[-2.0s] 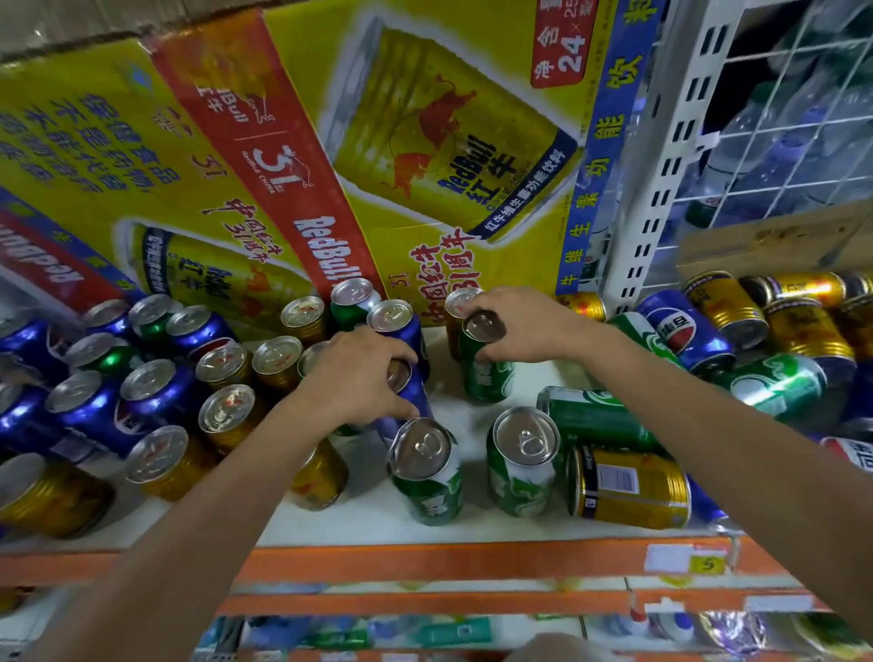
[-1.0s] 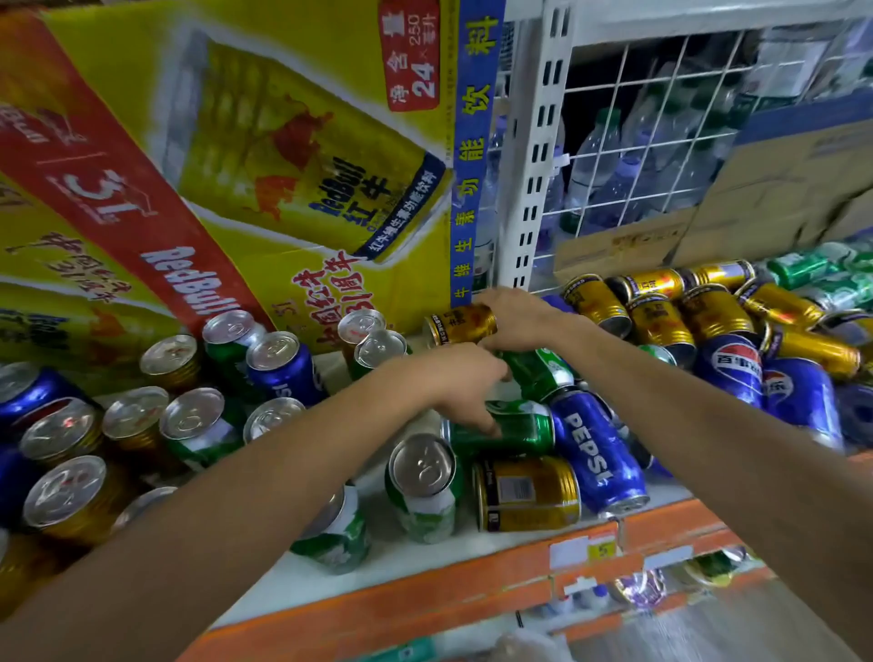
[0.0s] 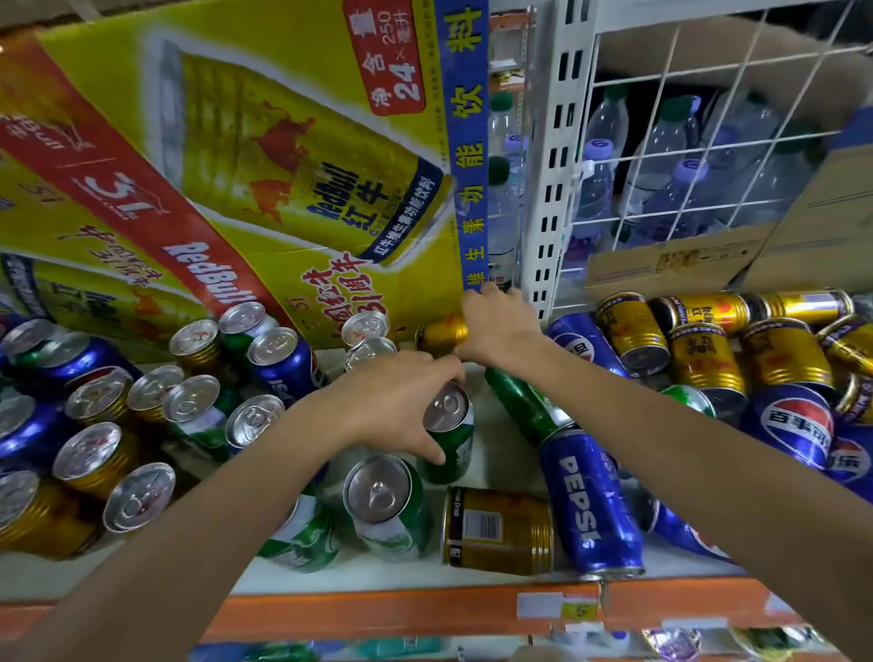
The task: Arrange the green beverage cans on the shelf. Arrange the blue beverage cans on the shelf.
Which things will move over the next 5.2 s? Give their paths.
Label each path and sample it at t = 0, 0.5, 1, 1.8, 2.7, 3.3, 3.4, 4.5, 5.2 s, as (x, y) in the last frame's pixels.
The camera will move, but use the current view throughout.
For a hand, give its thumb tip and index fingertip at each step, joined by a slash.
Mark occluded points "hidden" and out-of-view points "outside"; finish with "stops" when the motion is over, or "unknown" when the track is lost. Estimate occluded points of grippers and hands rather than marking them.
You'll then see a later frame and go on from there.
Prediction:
gold Red Bull can: (445, 333) (425, 324) stops
gold Red Bull can: (498, 531) (498, 531) (533, 539) (514, 488) (496, 494) stops
green Sprite can: (527, 403) (527, 403) (523, 392) (477, 360) (466, 340) stops
blue Pepsi can: (589, 502) (589, 502) (589, 502) (589, 502) (585, 495) (587, 458) (571, 433) (534, 431) (534, 431)
green Sprite can: (686, 403) (686, 403) (686, 403) (686, 403) (625, 437) (632, 430) (638, 425) (676, 414) (676, 414)
blue Pepsi can: (587, 347) (587, 347) (587, 347) (587, 347) (587, 347) (587, 347) (587, 347) (571, 332) (595, 342)
blue Pepsi can: hidden (737, 522) (737, 522) (737, 522) (737, 522) (737, 522) (737, 522) (736, 521) (659, 512)
left hand: (451, 458)/(468, 379) (474, 439)/(487, 368) (557, 579)/(534, 499) (527, 501)/(525, 425) (565, 563)/(621, 526) (627, 498)/(622, 404) (613, 472)/(604, 392) (568, 389)/(615, 352) (623, 382)/(602, 324)
right hand: (458, 345)/(472, 305) (421, 340)/(421, 311) (514, 393)/(551, 353) (460, 370)/(474, 305) (660, 439)/(593, 386) (670, 453)/(623, 374) (674, 447)/(630, 369) (740, 495)/(721, 446) (682, 558)/(649, 449)

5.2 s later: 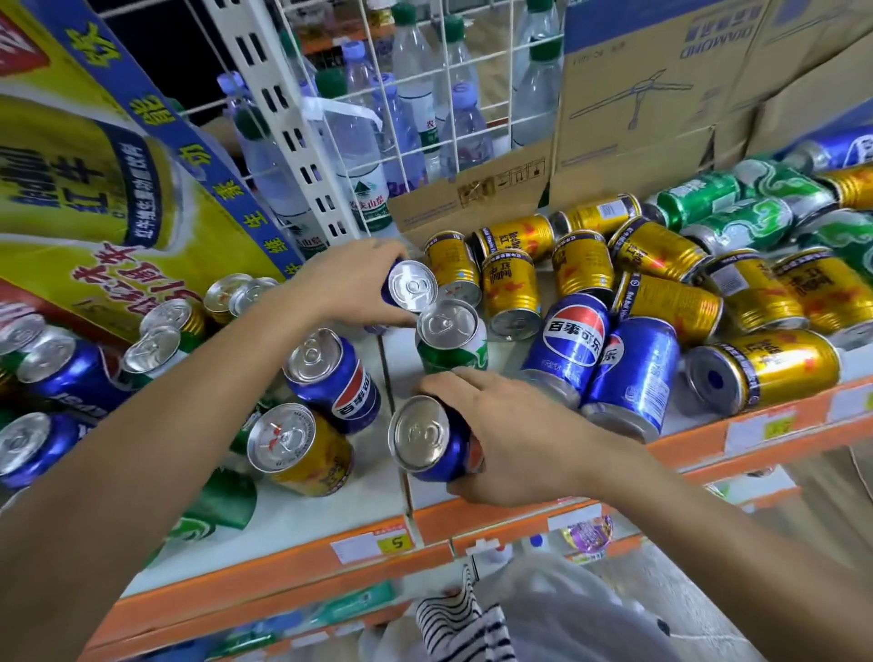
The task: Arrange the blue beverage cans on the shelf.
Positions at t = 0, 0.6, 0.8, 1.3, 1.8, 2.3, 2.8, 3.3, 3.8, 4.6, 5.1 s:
blue Pepsi can: (405, 287) (370, 308) (379, 298) stops
blue Pepsi can: (436, 438) (421, 429) (427, 423) stops
gold Red Bull can: (453, 268) (453, 268) (453, 268) (450, 272) (458, 278) (449, 273) (423, 273) (446, 266) stops
gold Red Bull can: (510, 292) (510, 292) (510, 292) (502, 282) (504, 293) (502, 287) (498, 287) (513, 272) stops
gold Red Bull can: (513, 239) (513, 239) (513, 239) (513, 239) (513, 239) (513, 239) (513, 239) (513, 239) (536, 241) (496, 242) (498, 238)
gold Red Bull can: (582, 265) (582, 265) (582, 265) (582, 265) (582, 265) (582, 265) (582, 265) (582, 265) (574, 268) (567, 259) (554, 266)
left hand: (421, 322)/(404, 268) (401, 295)/(323, 299) (397, 247)/(337, 229) (417, 293)/(454, 241) (453, 288)/(468, 244) (453, 274)/(462, 243) (413, 242)/(402, 249) (521, 225)/(519, 191) (542, 258)/(550, 216) (512, 243)/(473, 227) (520, 216)/(487, 229)
right hand: (441, 476)/(411, 383) (408, 453)/(379, 355) (409, 468)/(401, 372) (467, 282)/(473, 250) (495, 309)/(508, 243) (491, 298)/(488, 244) (496, 247)/(534, 278) (596, 244)/(611, 227) (568, 278)/(576, 210) (572, 258)/(560, 217) (568, 233)/(578, 261)

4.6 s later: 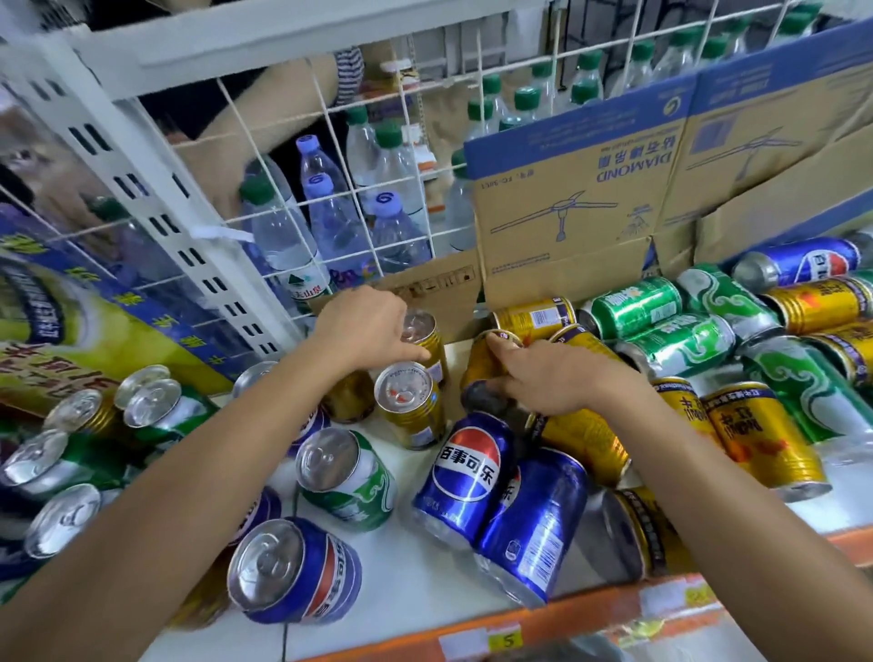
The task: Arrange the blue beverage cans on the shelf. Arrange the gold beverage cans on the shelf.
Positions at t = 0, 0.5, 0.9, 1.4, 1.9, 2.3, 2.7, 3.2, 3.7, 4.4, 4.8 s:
gold Red Bull can: (490, 371) (474, 379) (466, 367) stops
blue Pepsi can: (464, 478) (464, 478) (464, 478) (468, 455) (471, 456) (451, 462) (427, 449) stops
gold Red Bull can: (582, 441) (582, 441) (582, 441) (569, 430) (565, 426) (539, 411) (537, 402) stops
blue Pepsi can: (532, 523) (532, 523) (532, 523) (532, 523) (532, 523) (532, 523) (532, 523) (545, 496) (524, 524) (516, 532) (530, 506)
gold Red Bull can: (648, 534) (648, 534) (648, 534) (648, 534) (648, 534) (648, 534) (648, 534) (656, 538) (606, 512) (609, 486) (611, 483)
left hand: (431, 353)/(392, 335) (433, 331)/(406, 336) (463, 371)/(440, 357) (496, 452)/(443, 411) (506, 452)/(452, 402) (482, 468)/(438, 391) (540, 462)/(517, 413) (584, 505)/(536, 435) (558, 562)/(509, 454) (546, 570)/(503, 477) (563, 527)/(499, 462)
right hand: (488, 375)/(486, 325) (486, 348)/(500, 374) (487, 347)/(516, 357) (572, 462)/(553, 383) (574, 468)/(573, 383) (525, 419)/(510, 363) (581, 443)/(551, 369) (660, 556)/(598, 465) (616, 551)/(560, 437) (623, 522)/(565, 416) (637, 494)/(582, 395)

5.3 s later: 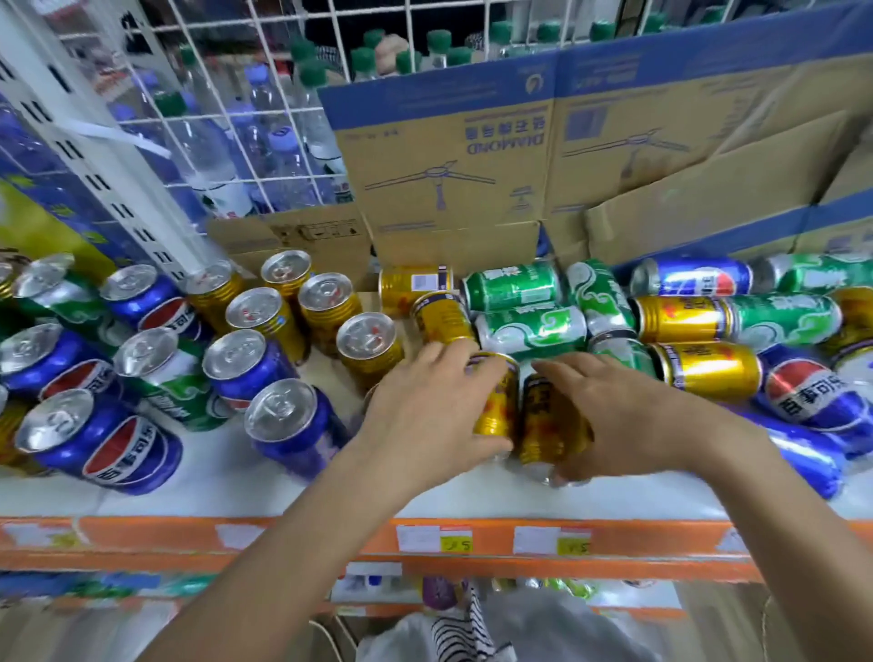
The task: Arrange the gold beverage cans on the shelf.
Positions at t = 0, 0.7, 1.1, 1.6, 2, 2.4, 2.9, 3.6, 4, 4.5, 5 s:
gold Red Bull can: (491, 399) (492, 421) (490, 409) (482, 400) stops
gold Red Bull can: (551, 423) (581, 416) (569, 406) (572, 397) stops
gold Red Bull can: (445, 319) (445, 319) (445, 319) (457, 339) (443, 345) (454, 343) (459, 336) stops
green Sprite can: (531, 332) (531, 332) (531, 332) (529, 331) (526, 323) (557, 323) stops
green Sprite can: (511, 287) (511, 287) (511, 287) (511, 287) (511, 287) (511, 287) (512, 285) (493, 296) (503, 271) (517, 268) (517, 268)
green Sprite can: (625, 358) (625, 358) (625, 358) (625, 358) (625, 358) (625, 358) (625, 358) (625, 358) (625, 358) (625, 358) (642, 419)
left hand: (514, 435)/(508, 356) (515, 428)/(536, 378) (506, 375)/(478, 398) (469, 359)/(467, 300) (457, 343)/(477, 298) (467, 326)/(479, 322) (422, 292)/(422, 261) (410, 321)/(393, 264) (425, 291)/(406, 242) (496, 242)/(483, 210) (667, 413)/(641, 344)
right hand: (540, 477)/(521, 350) (560, 390)/(533, 374) (549, 365)/(547, 376) (558, 357)/(541, 291) (553, 343)/(534, 278) (569, 340)/(518, 279) (536, 278)/(513, 237) (495, 304)/(469, 256) (505, 292)/(502, 230) (549, 276)/(548, 222) (608, 332)/(579, 276)

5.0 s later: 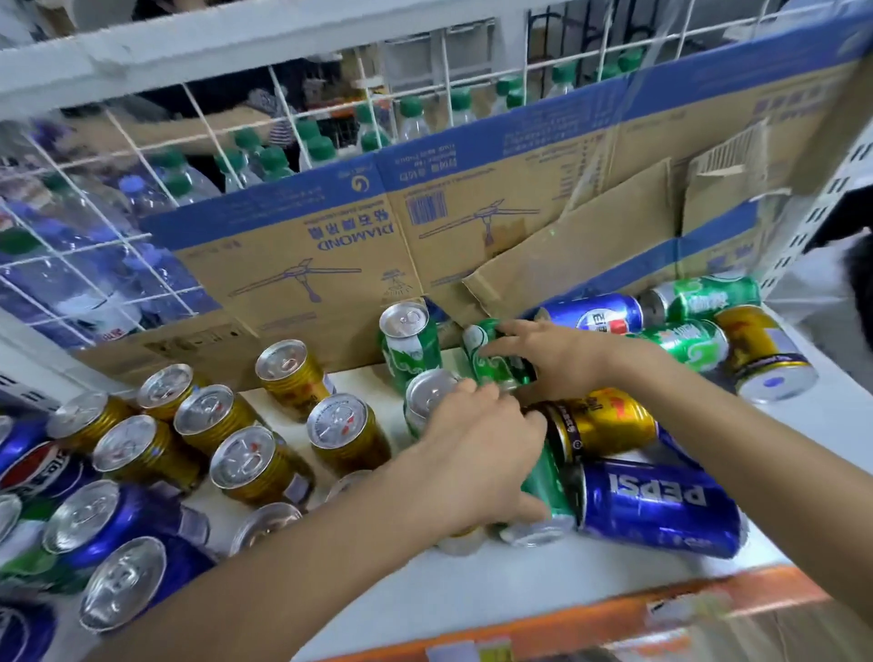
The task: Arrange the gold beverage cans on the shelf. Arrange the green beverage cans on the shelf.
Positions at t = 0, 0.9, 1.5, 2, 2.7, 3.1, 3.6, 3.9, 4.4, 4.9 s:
green Sprite can: (540, 498) (551, 522) (547, 501) (536, 490) (598, 493) stops
green Sprite can: (496, 355) (490, 356) (484, 347) (486, 336) stops
gold Red Bull can: (597, 424) (597, 424) (597, 424) (597, 424) (622, 421) (622, 421) (636, 400) (630, 412) stops
blue Pepsi can: (689, 441) (689, 441) hidden hidden (745, 441) (731, 433) (757, 418) (766, 419) (750, 419) (750, 419)
blue Pepsi can: (659, 506) (659, 506) (659, 506) (659, 506) (659, 506) (659, 506) (659, 506) (659, 506) (669, 497) (630, 498)
green Sprite can: (682, 347) (682, 347) (682, 347) (682, 347) (682, 347) (682, 347) (682, 347) (682, 347) (673, 352) (652, 354)
left hand: (554, 496)/(526, 416) (581, 522)/(567, 421) (529, 562)/(545, 461) (567, 504)/(534, 454) (650, 431)/(615, 380) (659, 451)/(637, 371) (674, 422)/(624, 362) (657, 438)/(614, 365) (735, 494)/(712, 426) (622, 544)/(617, 444)
right hand: (504, 400)/(470, 344) (487, 358)/(468, 322) (488, 300)/(515, 340) (539, 355)/(538, 339) (687, 404)/(686, 365) (675, 446)/(679, 383) (736, 450)/(715, 347) (755, 456)/(724, 359) (699, 361)/(660, 316) (689, 376)/(650, 307)

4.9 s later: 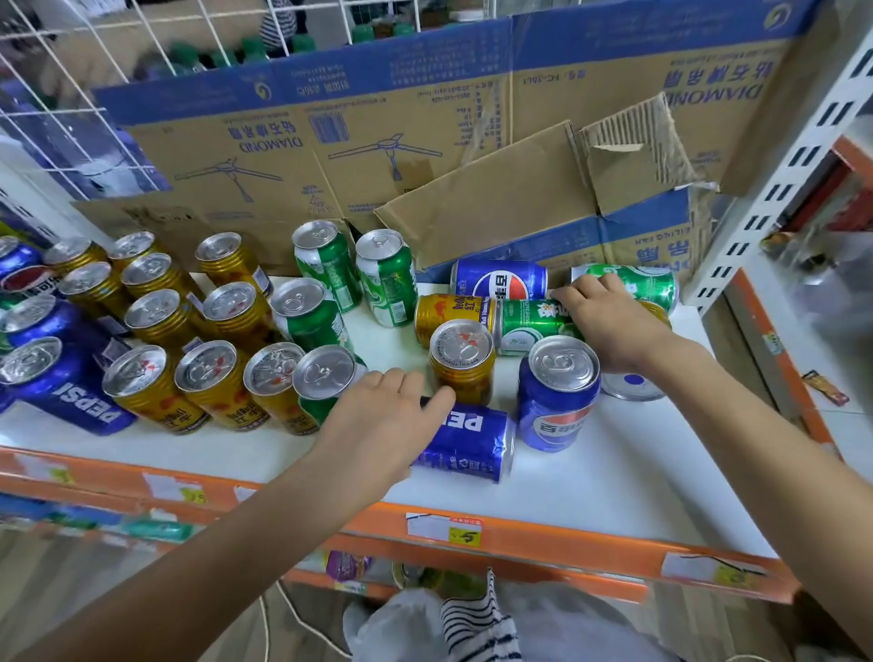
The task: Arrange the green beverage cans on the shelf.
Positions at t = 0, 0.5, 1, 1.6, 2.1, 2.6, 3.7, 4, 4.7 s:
blue Pepsi can: (457, 440) (466, 444) (456, 419) stops
gold Red Bull can: (456, 315) (456, 315) (456, 315) (457, 316) (462, 318) (436, 306) (438, 316) stops
gold Red Bull can: (636, 362) (636, 362) (636, 362) (633, 355) (611, 359) (611, 358) (601, 370) stops
green Sprite can: (630, 284) (630, 284) (630, 284) (630, 284) (630, 284) (630, 284) (598, 293) (605, 288) (598, 276)
left hand: (409, 462)/(440, 383) (447, 474)/(470, 378) (476, 446)/(486, 351) (427, 324)/(455, 278) (444, 340)/(464, 291) (444, 324)/(454, 273) (477, 312)/(476, 260) (486, 313)/(475, 269) (511, 281)/(509, 220)
right hand: (558, 353)/(550, 280) (554, 329)/(535, 261) (516, 327)/(517, 261) (611, 312)/(621, 283) (590, 346)/(636, 297) (588, 395)/(607, 311) (590, 332)/(600, 269) (584, 318)/(606, 256) (583, 299)/(601, 253)

